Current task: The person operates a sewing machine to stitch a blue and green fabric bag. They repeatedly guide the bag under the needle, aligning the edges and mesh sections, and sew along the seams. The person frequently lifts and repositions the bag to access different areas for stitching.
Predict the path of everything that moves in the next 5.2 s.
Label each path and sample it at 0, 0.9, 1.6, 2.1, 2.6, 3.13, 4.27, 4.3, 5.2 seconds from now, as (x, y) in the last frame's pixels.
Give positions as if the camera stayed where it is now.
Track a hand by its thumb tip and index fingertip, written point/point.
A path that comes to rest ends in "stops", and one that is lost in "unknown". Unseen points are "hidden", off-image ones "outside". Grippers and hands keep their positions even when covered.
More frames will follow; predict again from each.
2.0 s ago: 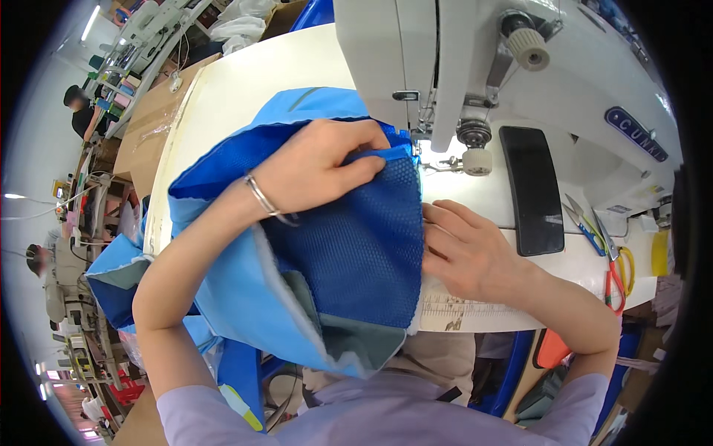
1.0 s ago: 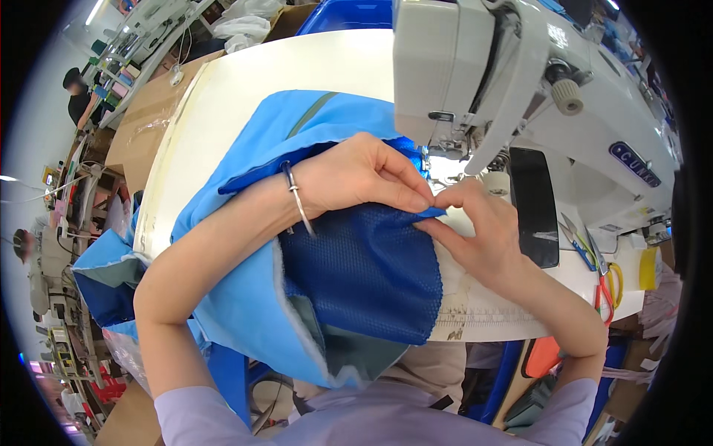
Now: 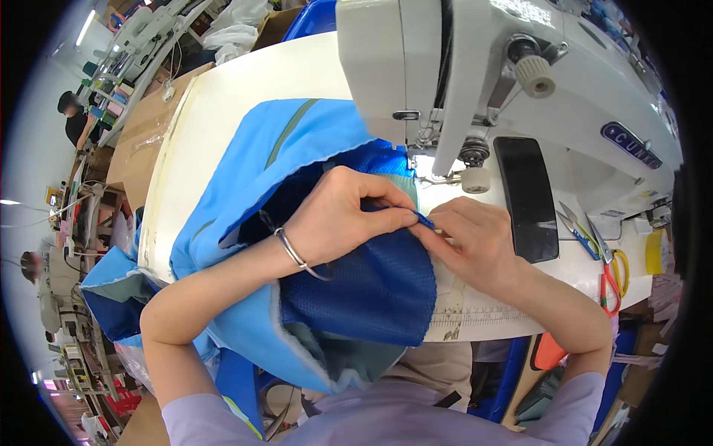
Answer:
blue and green fabric bag with mesh panel: (306, 243) (303, 236) (300, 238) (295, 239) (299, 239) (301, 241) (309, 260) (307, 264) (302, 291)
left hand: (404, 216)/(406, 210) (395, 175)/(395, 168) (395, 179)/(403, 170) (386, 194)/(401, 178) (390, 186)/(403, 173) (381, 189)/(404, 168) (338, 222)/(365, 185) (333, 239)/(361, 200) (381, 251)/(407, 256)
right hand: (419, 235)/(433, 229) (426, 272)/(426, 255) (413, 269)/(400, 245) (413, 291)/(404, 252) (420, 263)/(406, 240) (420, 260)/(409, 240) (421, 251)/(439, 247) (417, 266)/(436, 262) (327, 405)/(349, 411)

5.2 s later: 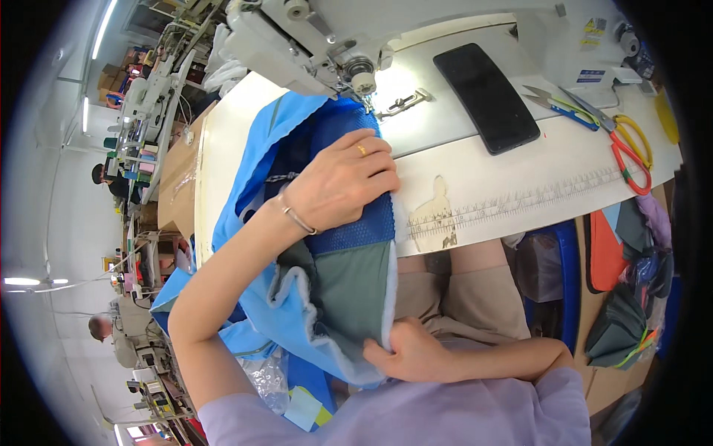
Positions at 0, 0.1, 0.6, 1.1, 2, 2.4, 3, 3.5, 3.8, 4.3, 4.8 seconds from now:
blue and green fabric bag with mesh panel: (310, 234) (310, 233) (316, 227) (309, 227) (307, 214) (302, 210) (301, 205) (301, 203) (300, 205) (301, 206) (305, 196)
left hand: (368, 186)/(388, 182) (374, 186)/(386, 187) (347, 245)/(364, 244) (383, 232)/(404, 230) (387, 183)/(364, 191) (379, 185)/(365, 196) (360, 184)/(354, 194) (359, 179)/(366, 158) (357, 182)/(371, 158) (358, 185)/(376, 159) (358, 155)/(374, 136)
right hand: (360, 346)/(388, 355) (360, 347)/(383, 355) (371, 342)/(390, 347) (379, 347)/(397, 349) (400, 284)/(395, 256) (399, 285)/(379, 257) (398, 207)/(386, 190) (402, 216)/(402, 200) (399, 214)/(394, 194) (417, 225)/(406, 209) (427, 199)/(407, 183)

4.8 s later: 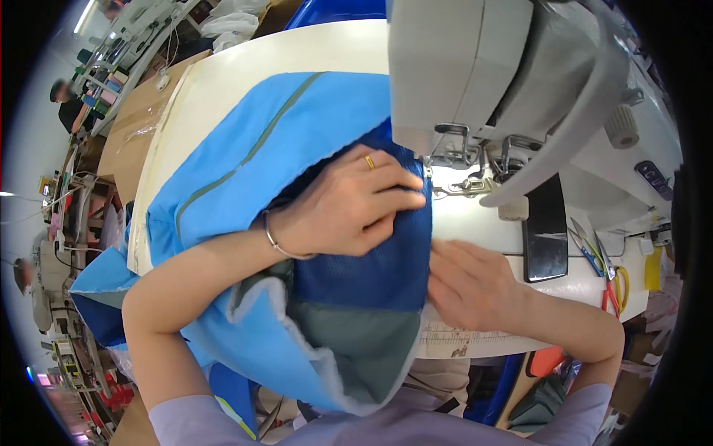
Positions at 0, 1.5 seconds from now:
left hand: (383, 213)/(415, 203) (353, 268)/(386, 259)
right hand: (442, 291)/(431, 271) (413, 331)/(426, 318)

